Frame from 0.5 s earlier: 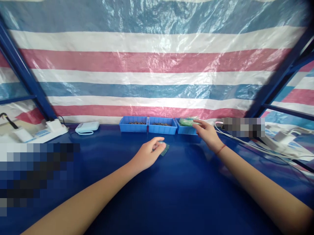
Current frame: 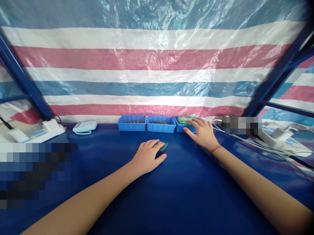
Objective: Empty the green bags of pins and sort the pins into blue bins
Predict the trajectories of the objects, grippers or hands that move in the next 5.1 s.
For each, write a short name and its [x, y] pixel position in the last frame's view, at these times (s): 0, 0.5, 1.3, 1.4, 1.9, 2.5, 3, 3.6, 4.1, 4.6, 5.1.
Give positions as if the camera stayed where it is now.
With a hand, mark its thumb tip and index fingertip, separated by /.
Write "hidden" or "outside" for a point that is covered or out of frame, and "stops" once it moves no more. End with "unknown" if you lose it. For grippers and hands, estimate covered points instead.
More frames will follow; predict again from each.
small green plastic bag: [163, 148] [162, 145] [168, 146] [168, 145] [169, 141] [164, 141] [199, 121] hidden hidden hidden hidden
left hand: [166, 154]/[166, 144] [165, 145]/[165, 141] [167, 145]/[167, 144] [167, 144]/[165, 144] [160, 136]/[164, 135] [161, 138]/[156, 131] [159, 141]/[155, 131] [162, 144]/[163, 137] [137, 126]/[134, 117] [131, 125]/[126, 117] [128, 123]/[125, 128]
right hand: [186, 128]/[187, 121] [164, 149]/[169, 155] [177, 141]/[170, 139] [173, 142]/[169, 136] [172, 143]/[169, 141] [170, 145]/[165, 140] [195, 120]/[194, 120] [177, 122]/[181, 120] [184, 127]/[182, 124] [181, 129]/[179, 125] [167, 145]/[169, 149]

